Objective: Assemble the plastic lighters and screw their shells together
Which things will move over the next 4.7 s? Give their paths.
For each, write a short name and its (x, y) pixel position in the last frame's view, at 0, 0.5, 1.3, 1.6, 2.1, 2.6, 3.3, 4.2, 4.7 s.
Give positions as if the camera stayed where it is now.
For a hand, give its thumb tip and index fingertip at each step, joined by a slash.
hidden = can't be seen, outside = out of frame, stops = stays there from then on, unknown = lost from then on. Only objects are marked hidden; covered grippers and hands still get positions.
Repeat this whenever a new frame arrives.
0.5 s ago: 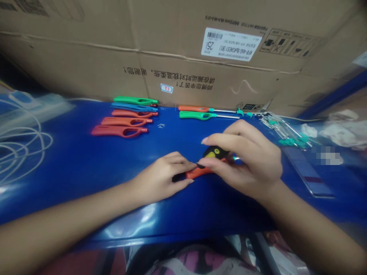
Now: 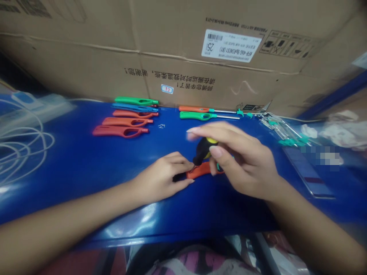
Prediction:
black and yellow screwdriver: (204, 150) (206, 155) (202, 157) (202, 157) (257, 122) (260, 140) (261, 138) hidden hidden
orange lighter with metal nozzle: (205, 169) (205, 170) (206, 170) (205, 171) (210, 167) (210, 131) (207, 106) stops
left hand: (192, 180)/(199, 173) (193, 179)/(198, 174) (194, 179)/(198, 175) (194, 179)/(197, 176) (191, 176)/(197, 159) (191, 134)/(191, 130) (192, 107)/(195, 103) (194, 117)/(193, 107) (197, 119)/(195, 107)
right hand: (209, 153)/(191, 138) (206, 158)/(195, 146) (204, 156)/(191, 150) (200, 160)/(187, 146) (248, 124)/(251, 122) (266, 154)/(256, 147) (257, 146)/(254, 140) (252, 145)/(251, 139) (252, 143)/(249, 134)

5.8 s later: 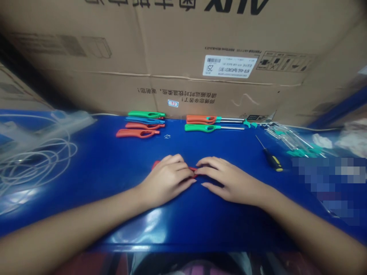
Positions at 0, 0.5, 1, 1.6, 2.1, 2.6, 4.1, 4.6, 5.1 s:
red lighter shell half: (179, 170) (201, 166) (200, 166) (201, 185) (201, 181) (201, 176) stops
red lighter shell half: (179, 171) (199, 169) (198, 162) (197, 162) (198, 163) (198, 162) (195, 158) stops
left hand: (195, 180)/(193, 178) (188, 171)/(195, 155) (187, 170)/(192, 155) (189, 169)/(190, 154) (187, 185)/(195, 172) (185, 172)/(195, 168) (189, 183)/(195, 174) stops
right hand: (205, 184)/(196, 174) (212, 182)/(214, 178) (215, 165)/(217, 168) (215, 174)/(223, 178) (214, 174)/(208, 170) (214, 174)/(210, 172) unknown

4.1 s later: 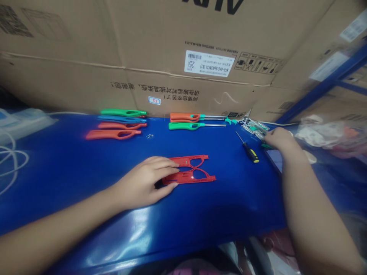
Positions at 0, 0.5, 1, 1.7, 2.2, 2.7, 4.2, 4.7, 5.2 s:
red lighter shell half: (188, 177) (188, 177) (188, 177) (188, 177) (179, 170) (183, 169) stops
metal nozzle tube with wires and teal collar: hidden hidden hidden (227, 131) (206, 156) (203, 164) (201, 171) (200, 172) (201, 167)
left hand: (175, 184)/(181, 174) (175, 184)/(181, 174) (174, 183)/(182, 174) (171, 183)/(174, 172) (171, 178)/(173, 169) (170, 168)/(177, 162) (173, 178)/(182, 174) stops

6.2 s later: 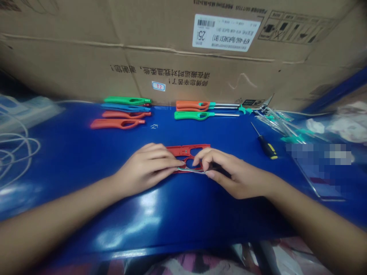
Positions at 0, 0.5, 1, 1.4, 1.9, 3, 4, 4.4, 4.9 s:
right hand: (208, 173)/(204, 173) (216, 191)/(207, 191) (218, 181)/(194, 172) (216, 168)/(212, 168) (214, 168)/(212, 170) (210, 168)/(205, 166) (201, 171)/(199, 167) (199, 171)/(201, 169) (199, 170)/(200, 171)

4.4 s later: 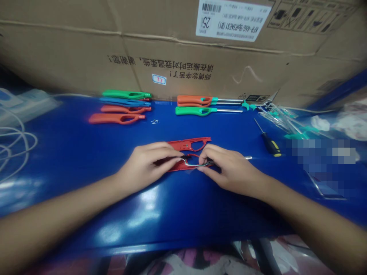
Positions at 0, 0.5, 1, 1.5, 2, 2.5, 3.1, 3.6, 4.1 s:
left hand: (179, 161)/(184, 157) (179, 163)/(185, 160) (178, 163)/(184, 161) (181, 172)/(188, 163) (166, 173)/(182, 161) (178, 173)/(187, 155) (180, 173)/(190, 162) (176, 174)/(196, 166) (175, 174)/(194, 166)
right hand: (201, 168)/(203, 167) (201, 167)/(201, 168) (207, 175)/(202, 174) (206, 175)/(203, 174) (205, 174)/(201, 174) (200, 178)/(187, 163) (206, 164)/(204, 162) (208, 172)/(204, 169) (209, 169)/(207, 170)

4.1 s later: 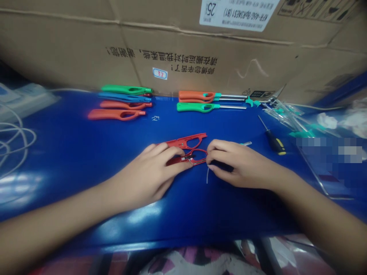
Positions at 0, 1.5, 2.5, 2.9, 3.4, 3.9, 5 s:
red lighter shell half: (181, 142) (191, 140) stops
metal nozzle tube with wires and teal collar: (216, 156) (224, 160) stops
small teal plastic trigger: hidden hidden hidden hidden hidden (271, 119) (219, 146)
left hand: (177, 172)/(196, 164) (181, 170)/(191, 160) (181, 166)/(190, 158) stops
right hand: (212, 167)/(210, 168) (222, 162)/(224, 162) (213, 161)/(225, 162) (232, 126)/(235, 132) unknown

